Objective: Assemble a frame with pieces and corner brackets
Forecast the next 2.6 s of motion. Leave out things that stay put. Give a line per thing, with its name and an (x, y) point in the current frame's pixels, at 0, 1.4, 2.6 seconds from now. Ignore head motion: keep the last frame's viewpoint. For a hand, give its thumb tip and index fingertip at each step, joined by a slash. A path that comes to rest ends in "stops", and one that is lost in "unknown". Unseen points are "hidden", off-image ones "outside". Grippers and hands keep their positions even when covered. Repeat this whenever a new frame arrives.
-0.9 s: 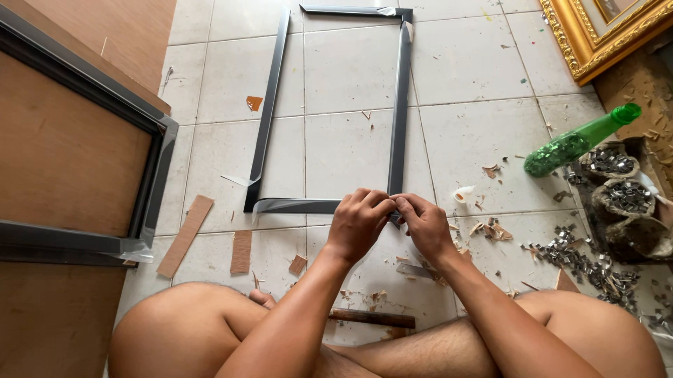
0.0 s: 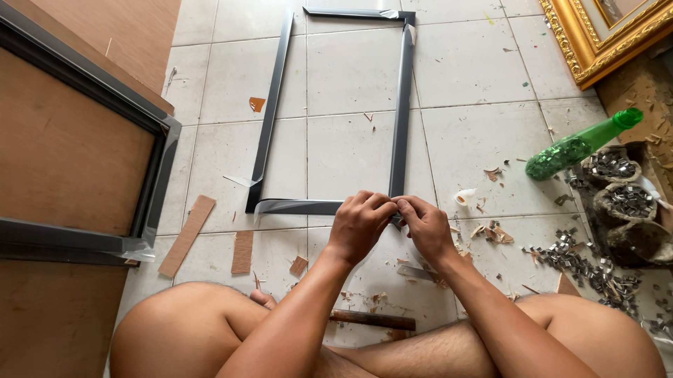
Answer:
left hand: (387, 216)/(395, 209) (392, 213)/(389, 211) (358, 199)/(367, 187)
right hand: (402, 201)/(390, 201) (413, 194)/(397, 193) (385, 224)/(387, 204)

